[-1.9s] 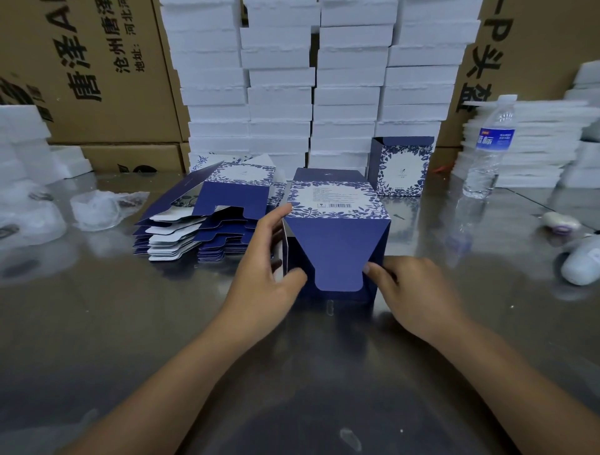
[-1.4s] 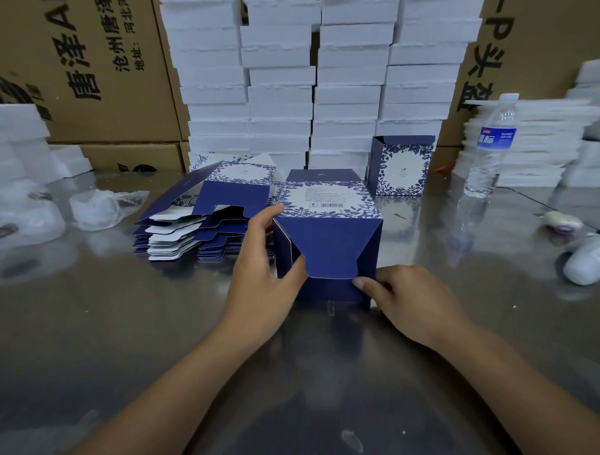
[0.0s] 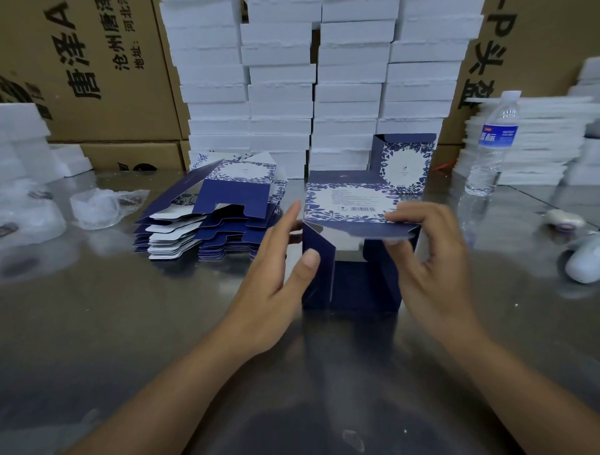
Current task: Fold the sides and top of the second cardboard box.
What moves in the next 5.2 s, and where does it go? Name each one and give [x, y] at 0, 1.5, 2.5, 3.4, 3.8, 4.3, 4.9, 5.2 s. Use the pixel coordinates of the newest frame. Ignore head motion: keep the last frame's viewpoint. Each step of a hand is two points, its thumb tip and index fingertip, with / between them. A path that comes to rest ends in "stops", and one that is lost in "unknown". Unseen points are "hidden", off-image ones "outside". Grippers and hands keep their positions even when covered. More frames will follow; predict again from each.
blue and white floral cardboard box: [356, 239] [348, 242] [347, 242] [354, 243] [359, 246] [336, 259] stops
left hand: [320, 248]/[306, 200] [310, 255]/[276, 286] [311, 282]/[288, 301] [311, 296]/[292, 304] [319, 261]/[298, 253] [329, 239]/[328, 241] [315, 236]/[316, 233] [310, 235]/[310, 233]
right hand: [383, 220]/[383, 215] [393, 222]/[369, 218] [393, 220]/[368, 219] [406, 209]/[375, 222] [373, 230]/[370, 218] [354, 239]/[348, 236] [364, 234]/[358, 233] [365, 233]/[360, 227]

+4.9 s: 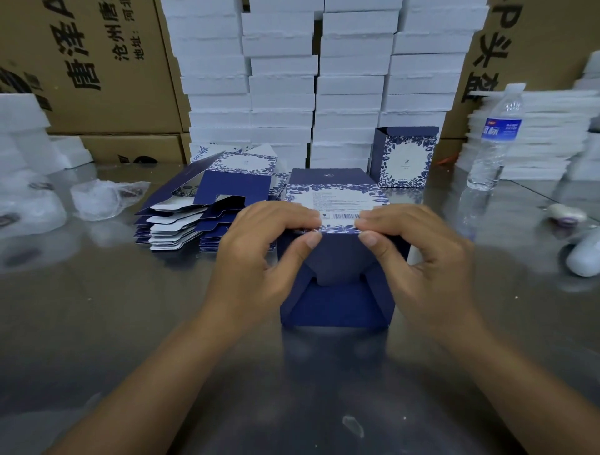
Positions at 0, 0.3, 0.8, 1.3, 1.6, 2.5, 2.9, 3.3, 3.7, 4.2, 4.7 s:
blue and white floral cardboard box: [336, 246] [337, 245] [338, 242] [338, 240] [338, 238] [346, 240] [336, 241] [316, 240] [313, 218] [387, 169] [334, 195]
left hand: [316, 226]/[317, 223] [311, 224]/[311, 223] [294, 223]/[303, 210] [290, 218]/[303, 210] [289, 217]/[300, 209] [318, 255]/[303, 192] [313, 233]/[285, 176] [251, 198]/[267, 179] [242, 219]/[272, 211] [239, 183]/[220, 159] [342, 266]/[290, 192]
right hand: [365, 224]/[360, 223] [366, 223]/[361, 217] [378, 221]/[372, 209] [385, 219]/[381, 204] [391, 214]/[390, 201] [355, 247]/[393, 205] [348, 250]/[385, 200] [378, 222]/[390, 212] [388, 211]/[369, 223] [384, 207]/[403, 196] [341, 241]/[346, 252]

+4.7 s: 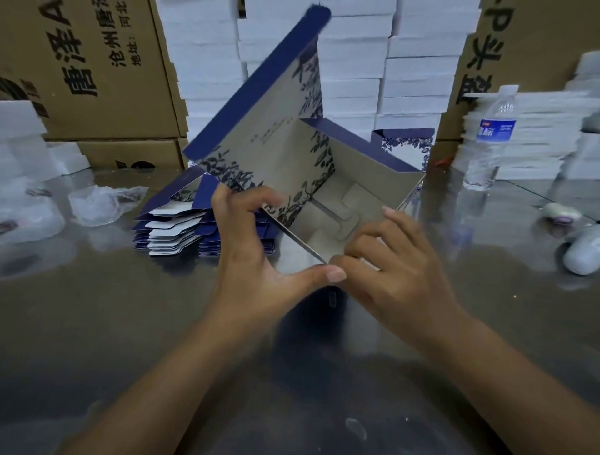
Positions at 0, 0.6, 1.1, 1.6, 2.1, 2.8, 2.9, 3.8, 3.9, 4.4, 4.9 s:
blue and white floral cardboard box: [333, 197] [330, 192] [341, 194] [333, 191] [304, 188] [332, 221] [334, 222] [334, 228] [335, 229] [332, 227] [331, 233]
left hand: [341, 268]/[290, 195] [350, 268]/[262, 160] [351, 274]/[281, 155] [348, 266]/[265, 155] [334, 261]/[240, 153] [322, 226]/[324, 222] [322, 228]/[324, 234] [307, 216]/[305, 233] [304, 215]/[304, 234] [274, 207]/[282, 222] [258, 203]/[259, 214]
right hand: [340, 243]/[345, 253] [349, 227]/[324, 210] [324, 235]/[322, 219] [307, 214]/[310, 216] [323, 256]/[336, 209] [344, 215]/[343, 227] [341, 217]/[343, 234] [345, 220]/[356, 249] [347, 221]/[357, 248] [353, 224]/[363, 254] [368, 223]/[369, 247]

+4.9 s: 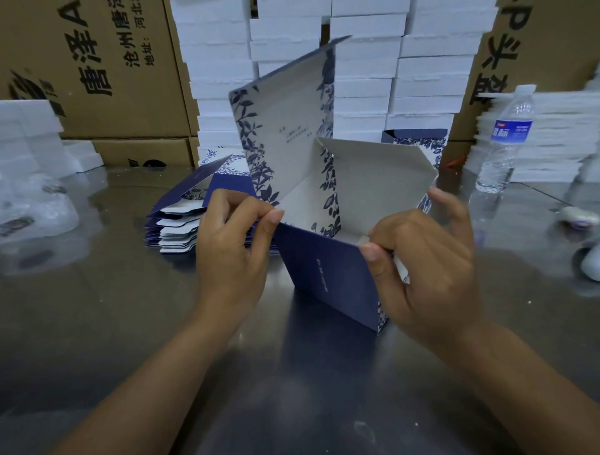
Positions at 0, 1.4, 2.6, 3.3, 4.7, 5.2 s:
blue and white floral cardboard box: [342, 235] [340, 263] [375, 287] [385, 300] [361, 300] [359, 300]
left hand: [269, 203]/[269, 213] [286, 207]/[293, 182] [303, 224]/[325, 196] [311, 233]/[338, 207] [308, 211]/[322, 196] [341, 202]/[336, 215]
right hand: [380, 225]/[381, 249] [401, 220]/[429, 242] [406, 222]/[428, 247] [418, 212]/[414, 218] [347, 197]/[348, 210] [341, 201]/[347, 212]

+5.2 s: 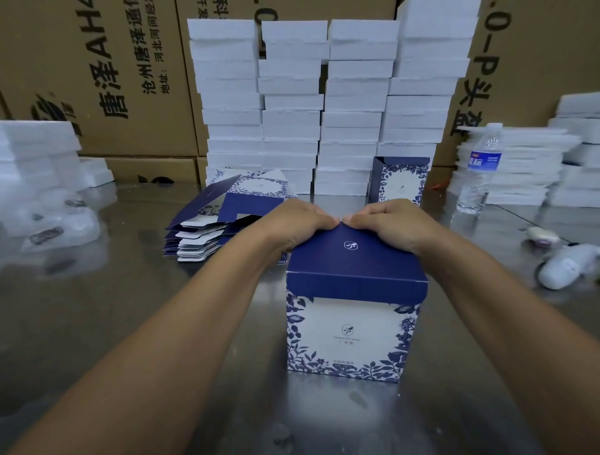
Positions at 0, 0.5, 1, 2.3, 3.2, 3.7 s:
blue and white floral cardboard box: [353, 298] [353, 298] [359, 301] [351, 284] [343, 252] [340, 253]
left hand: [339, 220]/[335, 230] [315, 218]/[316, 226] [315, 216]/[319, 228] [344, 261]/[346, 253] [332, 225]/[335, 220] [315, 223]/[322, 222]
right hand: [339, 219]/[344, 228] [346, 214]/[350, 228] [365, 215]/[362, 228] [379, 192]/[379, 213] [357, 227]/[358, 219] [365, 226]/[366, 216]

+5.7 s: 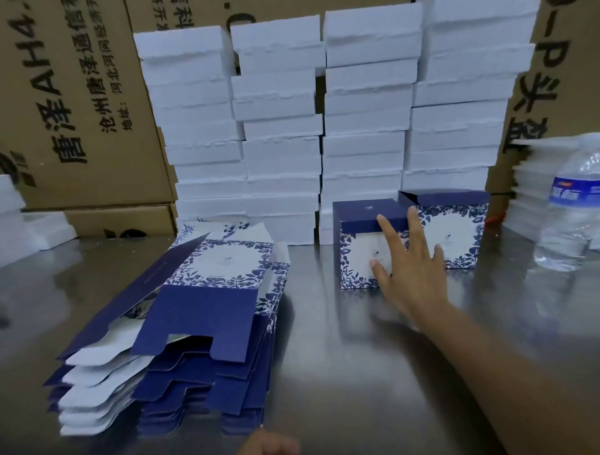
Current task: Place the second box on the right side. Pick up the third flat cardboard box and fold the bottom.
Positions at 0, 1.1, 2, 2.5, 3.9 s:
flat blue and white floral cardboard box: [202, 286] hidden [393, 333] [355, 391] outside

